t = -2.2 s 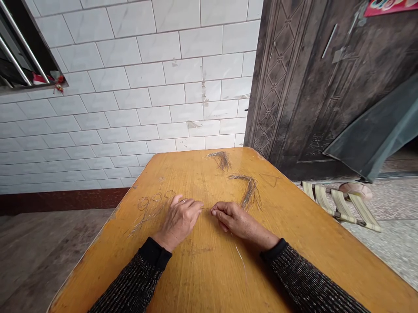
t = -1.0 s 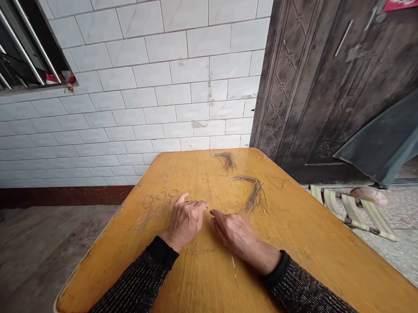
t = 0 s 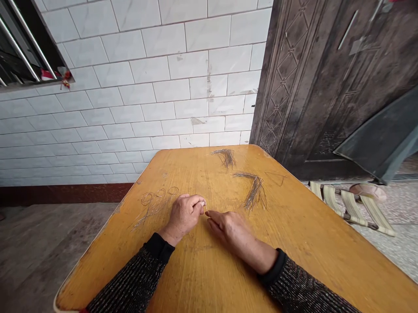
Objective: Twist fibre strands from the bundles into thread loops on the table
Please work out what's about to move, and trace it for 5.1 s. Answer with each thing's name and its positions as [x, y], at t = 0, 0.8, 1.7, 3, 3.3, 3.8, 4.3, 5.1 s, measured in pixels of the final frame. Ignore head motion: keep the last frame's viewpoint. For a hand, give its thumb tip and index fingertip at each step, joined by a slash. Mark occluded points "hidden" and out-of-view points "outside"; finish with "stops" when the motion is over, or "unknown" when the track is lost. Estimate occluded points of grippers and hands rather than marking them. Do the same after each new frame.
thin wire-like fibre strand: [206, 210] [203, 217] [213, 258] [203, 207] [207, 216] [217, 186] [213, 216] [212, 228]
left hand: [200, 203]/[204, 212] [199, 198]/[202, 205] [203, 198]/[201, 203] [202, 197]/[205, 200] [205, 199]/[207, 207] [215, 218]/[220, 211] [216, 212]/[217, 213] [219, 212]/[218, 222]
right hand: [211, 220]/[208, 224] [205, 222]/[206, 234] [204, 225]/[208, 240] [207, 210]/[203, 218] [207, 212]/[208, 224] [223, 192]/[224, 200] [217, 196]/[219, 206] [213, 204]/[216, 203]

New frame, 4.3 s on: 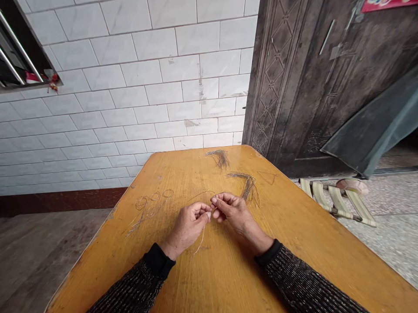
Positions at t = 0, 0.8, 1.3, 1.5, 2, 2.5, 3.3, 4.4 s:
thin wire-like fibre strand: [208, 217] [207, 230] [207, 233] [208, 234] [213, 212] [211, 194] [224, 208] [229, 206]
left hand: [211, 214]/[212, 215] [214, 213]/[213, 223] [215, 215]/[216, 224] [215, 213]/[216, 223] [213, 220]/[217, 222] [216, 222]/[216, 225] [221, 232]/[217, 232] [223, 236]/[224, 245]
right hand: [211, 198]/[214, 207] [207, 205]/[210, 204] [206, 207]/[213, 207] [211, 199]/[215, 209] [216, 196]/[215, 200] [215, 197]/[217, 200] [229, 186]/[230, 191] [233, 182]/[235, 188]

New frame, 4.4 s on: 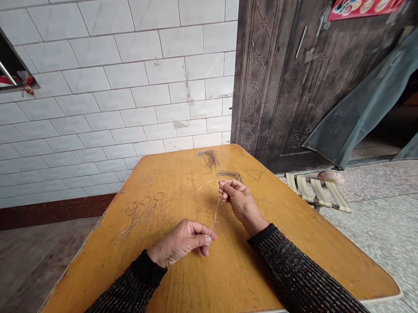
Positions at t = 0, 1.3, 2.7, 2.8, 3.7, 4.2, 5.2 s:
thin wire-like fibre strand: [217, 204] [218, 223] [214, 237] [211, 237] [217, 243] [205, 231] [198, 196]
left hand: [212, 234]/[214, 243] [188, 202]/[186, 203] [188, 205]/[187, 209] [188, 207]/[189, 207] [193, 208]/[195, 211] [183, 203]/[187, 204] [179, 197]/[180, 207]
right hand: [221, 181]/[223, 187] [205, 198]/[205, 203] [199, 205]/[201, 211] [199, 203]/[202, 210] [198, 208]/[201, 214] [201, 204]/[201, 205] [204, 200]/[203, 201]

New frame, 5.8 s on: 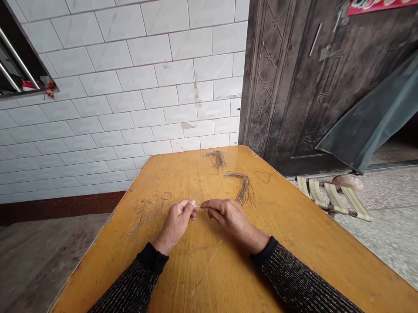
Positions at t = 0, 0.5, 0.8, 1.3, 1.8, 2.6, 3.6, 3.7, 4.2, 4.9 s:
thin wire-like fibre strand: [219, 245] [213, 238] [227, 244] [214, 227] [217, 231] [249, 188] hidden hidden hidden hidden
thin curled fibre strand: hidden hidden hidden hidden hidden hidden hidden hidden [150, 213] [205, 213]
left hand: [194, 201]/[197, 213] [199, 206]/[200, 209] [199, 205]/[198, 212] [187, 197]/[188, 200] [186, 196]/[184, 198] [188, 202]/[189, 196] [178, 203]/[182, 200] [167, 202]/[167, 202] [165, 205]/[165, 207] [201, 219]/[201, 223]
right hand: [207, 209]/[200, 210] [206, 210]/[202, 216] [203, 212]/[200, 218] [206, 206]/[207, 211] [204, 208]/[208, 217] [242, 172]/[244, 175] [216, 198]/[213, 203] [214, 205]/[211, 210] [210, 212]/[206, 216] [204, 203]/[206, 210]

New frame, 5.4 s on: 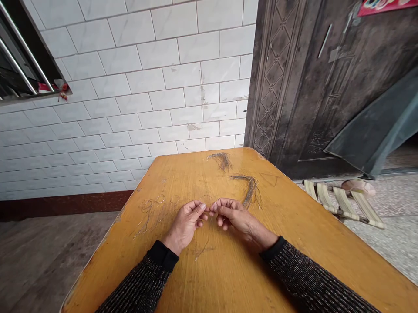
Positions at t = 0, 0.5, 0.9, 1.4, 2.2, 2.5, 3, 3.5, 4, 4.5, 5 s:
thin curled fibre strand: [210, 230] [232, 227] [230, 229] [243, 229] [237, 226] [232, 230] [233, 235] [222, 235] [232, 245] [229, 257] [236, 257]
left hand: [207, 206]/[206, 211] [208, 207]/[210, 213] [211, 217]/[211, 209] [206, 213]/[208, 219] [187, 197]/[189, 199] [208, 214]/[210, 212] [203, 212]/[206, 215] [199, 209]/[202, 211] [202, 211]/[204, 214] [204, 215]/[211, 213] [208, 219]/[205, 225]
right hand: [212, 208]/[213, 213] [217, 204]/[216, 207] [217, 201]/[216, 208] [222, 205]/[221, 212] [222, 199]/[223, 206] [216, 205]/[218, 212] [215, 209]/[216, 215] [213, 214]/[211, 214] [213, 216]/[213, 219] [213, 220]/[211, 225] [212, 223]/[207, 226]

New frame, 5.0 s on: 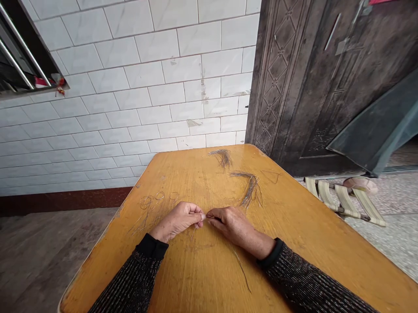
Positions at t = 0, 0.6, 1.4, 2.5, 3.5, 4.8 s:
thin curled fibre strand: [235, 254] [217, 233] [225, 245] [222, 247] [231, 254] [221, 244]
left hand: [207, 216]/[204, 222] [203, 206]/[205, 212] [201, 208]/[205, 213] [202, 206]/[202, 211] [204, 216]/[208, 217] [197, 201]/[191, 197]
right hand: [211, 220]/[206, 223] [212, 209]/[211, 216] [206, 216]/[205, 218] [204, 223]/[207, 222] [205, 220]/[208, 228] [204, 223]/[202, 227]

